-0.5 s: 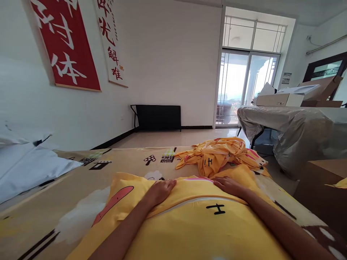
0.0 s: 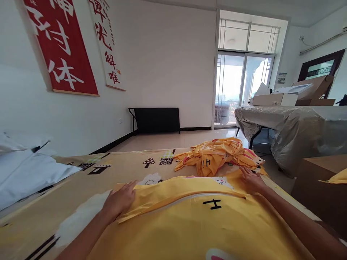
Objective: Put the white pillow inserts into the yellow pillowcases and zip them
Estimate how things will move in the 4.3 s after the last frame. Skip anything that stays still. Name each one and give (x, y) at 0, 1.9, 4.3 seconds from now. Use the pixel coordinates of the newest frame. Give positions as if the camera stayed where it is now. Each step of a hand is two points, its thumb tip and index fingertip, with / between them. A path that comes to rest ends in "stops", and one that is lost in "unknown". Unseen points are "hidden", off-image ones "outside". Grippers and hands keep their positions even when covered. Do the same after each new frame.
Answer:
stuffed yellow rabbit pillow: (187, 220) outside (185, 239)
left hand: (142, 185)/(146, 178) (129, 231)/(137, 203) (190, 182)/(191, 181)
right hand: (239, 175)/(237, 169) (266, 213)/(260, 192) (191, 182)/(187, 179)

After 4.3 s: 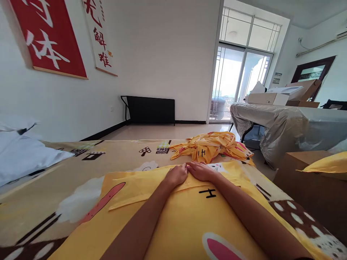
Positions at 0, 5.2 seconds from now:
stuffed yellow rabbit pillow: (182, 213) (178, 243)
right hand: (189, 168)/(185, 166) (227, 193)/(222, 183)

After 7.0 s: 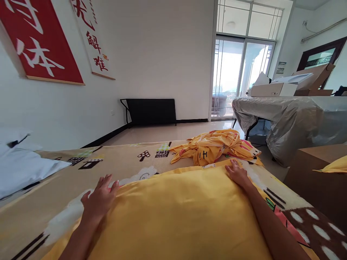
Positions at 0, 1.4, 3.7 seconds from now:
stuffed yellow rabbit pillow: (182, 217) (178, 229) outside
left hand: (117, 180)/(114, 176) (127, 206)/(133, 193) (154, 223)/(165, 196)
right hand: (226, 166)/(229, 160) (215, 181)/(216, 171) (241, 230)/(218, 212)

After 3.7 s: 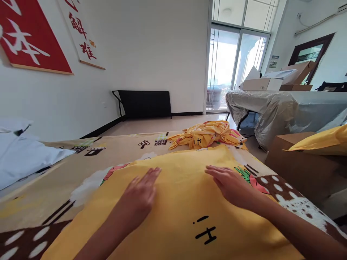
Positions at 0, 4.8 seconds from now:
stuffed yellow rabbit pillow: (179, 206) outside
left hand: (161, 180)/(166, 167) (173, 170)/(175, 162)

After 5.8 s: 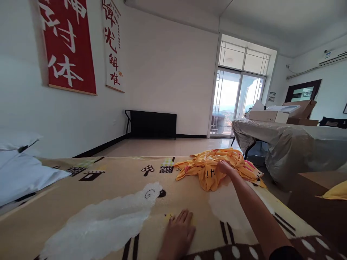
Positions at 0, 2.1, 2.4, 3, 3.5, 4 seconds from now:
empty yellow pillowcase: hidden (209, 203) (199, 211) (199, 236) (197, 238) (212, 239)
left hand: (193, 228)/(193, 214) (180, 201)/(179, 196) (173, 196)/(169, 195) (140, 207)/(133, 202) (142, 217)/(140, 209) (172, 244)/(159, 250)

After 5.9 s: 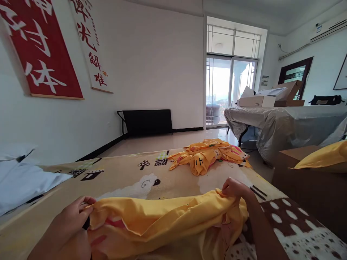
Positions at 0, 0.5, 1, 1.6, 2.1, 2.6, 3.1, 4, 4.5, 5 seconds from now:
empty yellow pillowcase: (171, 224) (180, 213) (180, 223) (182, 219) (181, 219) (183, 224) (174, 223) (174, 219) (177, 223) (177, 218)
right hand: (224, 191)/(224, 193) (239, 159)/(238, 160) (226, 167)/(227, 168) (243, 159)/(243, 166) (240, 160)/(240, 163) (240, 163)/(241, 169) (214, 188)/(207, 185) (214, 170)/(212, 168) (215, 192)/(216, 190) (206, 189)/(201, 183)

